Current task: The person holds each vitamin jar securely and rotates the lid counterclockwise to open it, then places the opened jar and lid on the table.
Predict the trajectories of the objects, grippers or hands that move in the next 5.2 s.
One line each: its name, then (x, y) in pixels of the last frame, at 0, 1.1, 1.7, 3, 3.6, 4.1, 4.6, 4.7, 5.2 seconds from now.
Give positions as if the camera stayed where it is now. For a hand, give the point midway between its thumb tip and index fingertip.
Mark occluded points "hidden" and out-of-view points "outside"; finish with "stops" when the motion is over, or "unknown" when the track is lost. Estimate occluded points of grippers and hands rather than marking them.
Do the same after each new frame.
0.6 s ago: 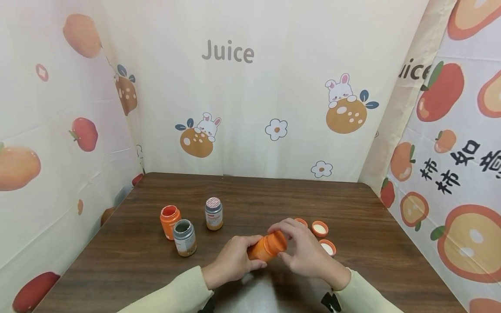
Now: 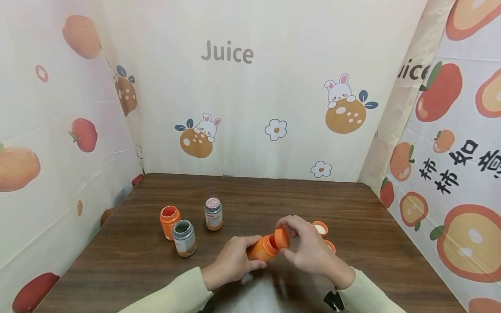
orange vitamin jar: (264, 249) (259, 242) (256, 239) (247, 236) (245, 235) (244, 235) (240, 233) (238, 233) (231, 231)
orange jar lid: (282, 238) (288, 236) (293, 237) (299, 238) (298, 239) (298, 241) (299, 244) stops
left hand: (268, 256) (263, 247) (259, 245) (250, 242) (248, 241) (247, 242) (242, 241) (240, 240) (233, 238)
right hand: (280, 242) (288, 240) (292, 240) (297, 239) (296, 243) (297, 242) (298, 247) stops

